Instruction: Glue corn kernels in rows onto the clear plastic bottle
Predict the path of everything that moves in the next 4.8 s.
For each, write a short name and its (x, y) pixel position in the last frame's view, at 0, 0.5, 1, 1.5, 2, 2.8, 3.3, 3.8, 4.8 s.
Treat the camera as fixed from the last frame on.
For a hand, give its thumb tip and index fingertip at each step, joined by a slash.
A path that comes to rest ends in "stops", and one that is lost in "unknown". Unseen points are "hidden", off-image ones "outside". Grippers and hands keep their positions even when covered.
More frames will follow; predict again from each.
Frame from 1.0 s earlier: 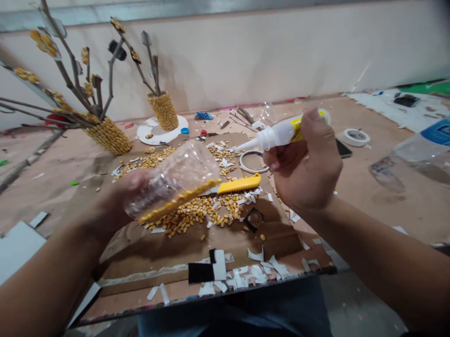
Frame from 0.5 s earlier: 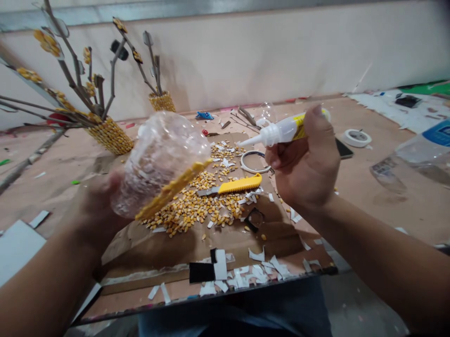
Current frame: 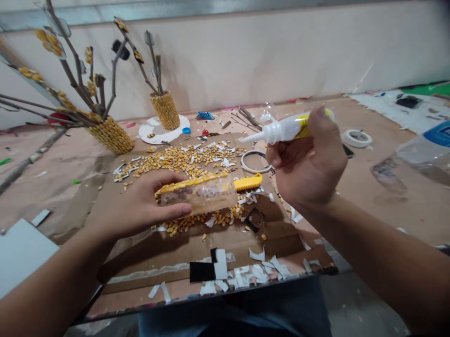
clear plastic bottle with rows of corn kernels: (198, 194) (202, 201) (204, 207) stops
white glue bottle with yellow label: (295, 127) (268, 144) (251, 155) (239, 164) (234, 183) (227, 176) (230, 173) (229, 178) (245, 146)
white glue nozzle cap: (260, 136) (236, 159) (223, 168) (217, 174) (207, 191) (203, 183) (206, 178) (203, 185) (188, 171)
left hand: (191, 203)/(187, 187) (198, 219)/(195, 179) (228, 180)/(221, 156) (226, 182)/(211, 180) (218, 206)/(218, 205) (212, 188)/(202, 190) (212, 184)/(210, 177) (214, 201)/(213, 201) (192, 180)/(202, 175)
right hand: (328, 91)/(287, 134) (275, 128)/(263, 153) (242, 149)/(243, 161) (230, 165)/(240, 174) (222, 200)/(229, 188) (222, 180)/(221, 171) (222, 179)/(223, 169) (242, 182)/(223, 195) (243, 139)/(251, 149)

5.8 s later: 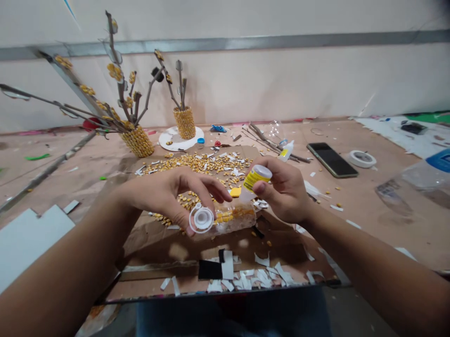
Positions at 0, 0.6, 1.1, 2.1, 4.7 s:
white glue nozzle cap: (202, 219) (208, 223) (209, 196) (208, 161) (175, 176)
left hand: (201, 242)/(216, 224) (205, 238)/(219, 227) (212, 216)/(220, 206) (217, 169)/(214, 170) (181, 185)/(167, 176)
right hand: (248, 186)/(250, 182) (248, 178)/(255, 180) (245, 175)/(253, 179) (248, 163)/(261, 177) (250, 179)/(261, 185)

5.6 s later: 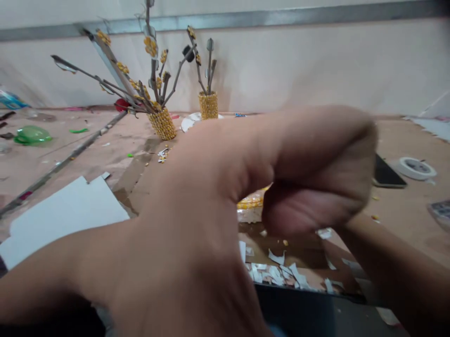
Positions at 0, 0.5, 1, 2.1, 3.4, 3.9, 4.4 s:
white glue bottle with yellow label: (291, 168) (290, 166) (280, 170) (287, 154) (270, 184) (271, 177) (269, 175)
white glue nozzle cap: (192, 161) (190, 162) (190, 162) (188, 162) (240, 180) (241, 179) (238, 175)

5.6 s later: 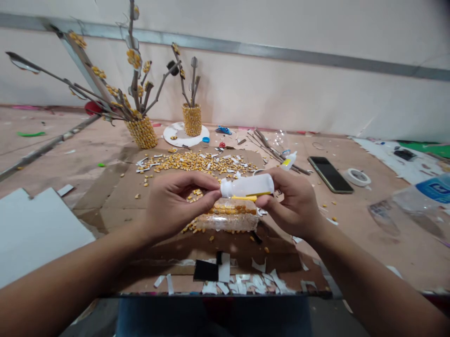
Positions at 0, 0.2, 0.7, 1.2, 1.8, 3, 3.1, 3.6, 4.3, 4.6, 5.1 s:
white glue bottle with yellow label: (251, 186) (250, 190) (245, 201) (264, 190) (269, 174) (261, 175) (262, 175) (276, 170) (273, 174) (282, 167) (271, 176)
white glue nozzle cap: (224, 188) (225, 190) (216, 201) (235, 198) (246, 186) (241, 187) (241, 187) (258, 186) (256, 195) hidden hidden
left hand: (220, 193)/(219, 193) (219, 194)/(221, 193) (228, 209)/(229, 210) (226, 201)/(231, 196) (229, 203)/(229, 198) (220, 195)/(220, 192) (218, 192)/(218, 193) (215, 186)/(215, 198) (273, 184)/(268, 181) (311, 189)/(289, 185) (276, 180)/(281, 185)
right hand: (245, 200)/(251, 185) (250, 201)/(252, 182) (244, 216)/(243, 194) (264, 193)/(260, 178) (277, 160)/(269, 172) (273, 164)/(259, 169) (274, 164)/(261, 171) (288, 153)/(276, 166) (285, 170)/(267, 156) (290, 174)/(277, 152) (282, 183)/(269, 159)

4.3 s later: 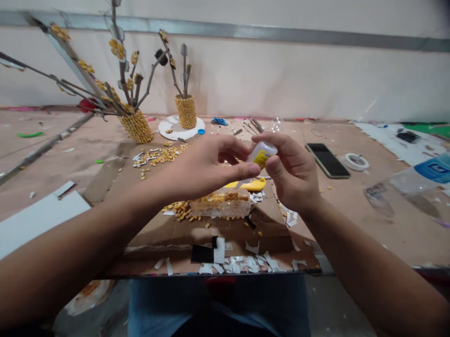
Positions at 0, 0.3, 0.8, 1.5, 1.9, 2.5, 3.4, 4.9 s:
clear plastic bottle with rows of corn kernels: (220, 204) (220, 204) (220, 204) (220, 204) (220, 204) (220, 204) (215, 191) (219, 196)
white glue bottle with yellow label: (258, 160) (266, 152) (256, 163) (256, 166) (268, 162) (272, 160) (268, 151) (273, 158)
white glue nozzle cap: (243, 182) hidden hidden hidden hidden (260, 179) (245, 163) (250, 171)
left hand: (259, 170)/(256, 168) (292, 172)/(273, 170) (263, 166)/(268, 171) (264, 167)/(266, 174) (295, 175)/(258, 165) (223, 223)/(222, 169) (212, 200)/(205, 181) (212, 206)/(206, 185)
right hand: (267, 155)/(252, 142) (270, 158)/(262, 138) (263, 167)/(255, 146) (262, 179)/(256, 152) (282, 172)/(258, 148) (272, 168)/(264, 155) (256, 154)/(261, 150) (254, 155)/(271, 162)

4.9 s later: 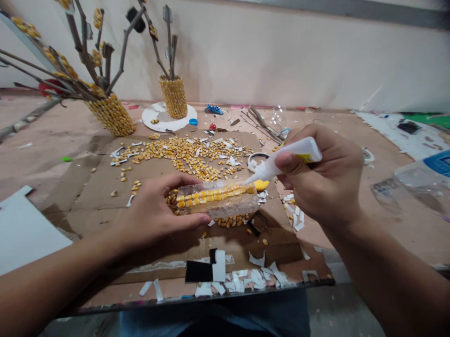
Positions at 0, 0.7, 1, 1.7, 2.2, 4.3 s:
clear plastic bottle with rows of corn kernels: (216, 200) (214, 200) (218, 207) (225, 214) (229, 215) (232, 216)
white glue bottle with yellow label: (291, 157) (289, 170) (288, 173) (295, 181) (318, 190) (327, 201)
white glue nozzle cap: (259, 174) (256, 183) (259, 189) (268, 198) (283, 204) (289, 204)
left hand: (209, 215)/(200, 188) (205, 213)/(197, 189) (206, 219)/(201, 195) (213, 227)/(210, 201) (217, 228)/(213, 201) (219, 229)/(215, 202)
right hand: (266, 155)/(286, 163) (259, 169)/(283, 177) (261, 173)/(264, 169) (335, 119)/(301, 163) (356, 122)/(333, 175) unknown

